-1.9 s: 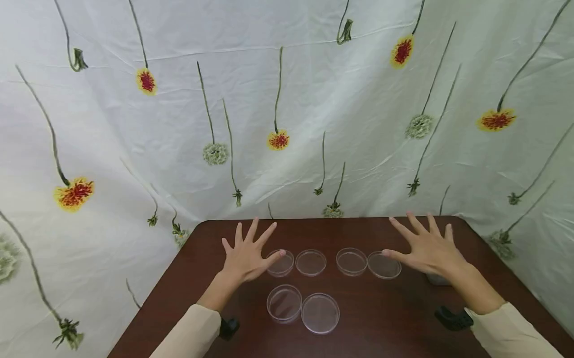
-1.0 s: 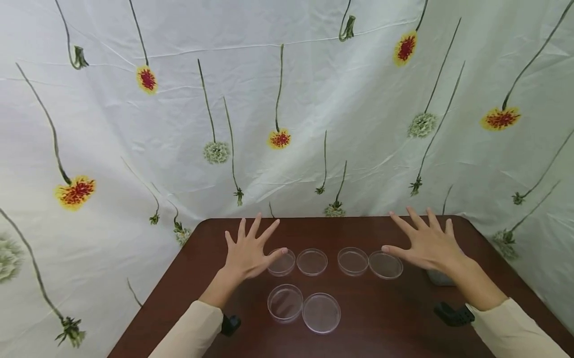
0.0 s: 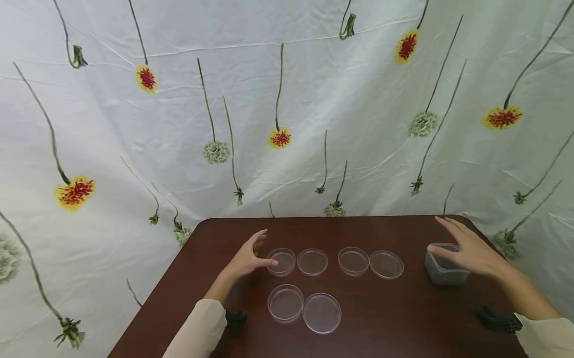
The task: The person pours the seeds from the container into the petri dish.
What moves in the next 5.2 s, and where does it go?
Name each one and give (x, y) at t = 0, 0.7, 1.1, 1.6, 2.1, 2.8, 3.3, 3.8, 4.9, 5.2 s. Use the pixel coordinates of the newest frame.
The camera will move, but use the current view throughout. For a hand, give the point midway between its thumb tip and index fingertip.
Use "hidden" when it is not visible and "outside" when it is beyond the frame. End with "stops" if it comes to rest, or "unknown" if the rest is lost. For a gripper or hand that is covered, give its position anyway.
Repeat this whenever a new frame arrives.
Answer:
clear square seed container: (446, 266) (446, 266) (446, 266) (448, 267) (451, 266) (440, 243) (434, 223) (405, 213) (345, 208) (328, 209)
left hand: (262, 245) (262, 257) stops
right hand: (420, 231) (448, 254) (444, 259) (438, 260) (440, 256) (430, 236) (422, 213) (395, 199) (338, 198) (321, 202)

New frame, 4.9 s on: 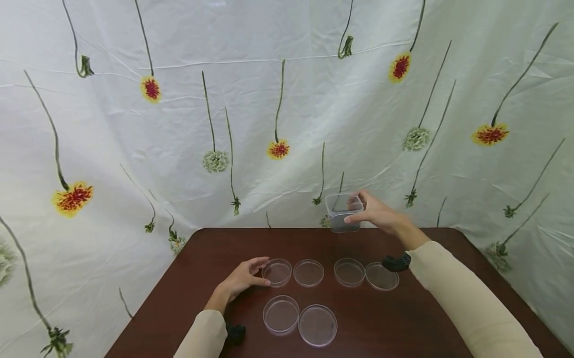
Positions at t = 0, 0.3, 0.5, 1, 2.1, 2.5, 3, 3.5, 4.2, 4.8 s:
clear square seed container: (344, 213) (327, 215) (319, 217) (306, 225) (290, 238) (287, 245) (284, 246) (282, 249) (280, 251) (279, 253)
right hand: (335, 207) (318, 211) (311, 213) (297, 222) (281, 238) (279, 243) (275, 245) stops

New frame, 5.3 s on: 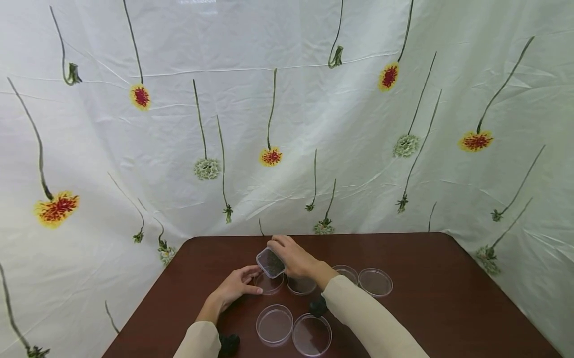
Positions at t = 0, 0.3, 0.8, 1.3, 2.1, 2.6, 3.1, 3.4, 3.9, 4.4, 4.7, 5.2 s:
clear square seed container: (272, 262) (272, 261) (272, 261) (272, 262) (272, 262) (271, 263) (270, 263) (273, 261) (274, 259) (277, 253) (279, 251) (280, 248)

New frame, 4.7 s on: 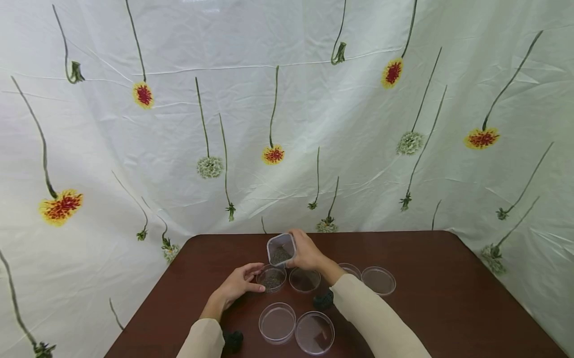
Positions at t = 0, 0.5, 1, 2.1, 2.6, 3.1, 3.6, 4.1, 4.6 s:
clear square seed container: (282, 250) (283, 246) (283, 244) (294, 238) (306, 234) (321, 231) (336, 228) (349, 227) (363, 230)
right hand: (274, 248) (274, 246) (275, 241) (287, 233) (299, 230) (313, 226) (327, 224) (340, 222) (355, 224)

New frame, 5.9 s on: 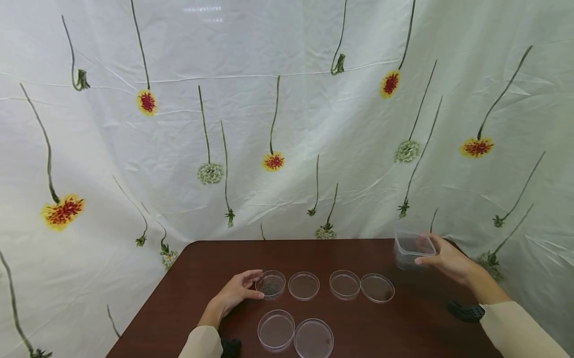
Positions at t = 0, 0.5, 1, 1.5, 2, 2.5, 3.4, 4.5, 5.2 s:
clear square seed container: (414, 251) (424, 268) (428, 280) stops
right hand: (404, 246) (414, 264) (417, 278) (418, 276) (422, 264) (416, 249) (374, 242) (315, 256) (294, 270)

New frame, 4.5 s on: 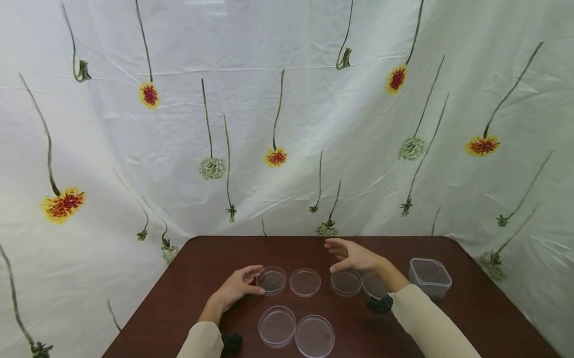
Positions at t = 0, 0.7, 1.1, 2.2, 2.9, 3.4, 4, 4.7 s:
clear round petri dish lid: (305, 282) (305, 282) (305, 282) (301, 282) (297, 271) (292, 270) (286, 269) (271, 276)
right hand: (317, 253) (296, 267) (294, 275) (291, 281) (283, 268) (277, 267) (267, 266) (260, 275)

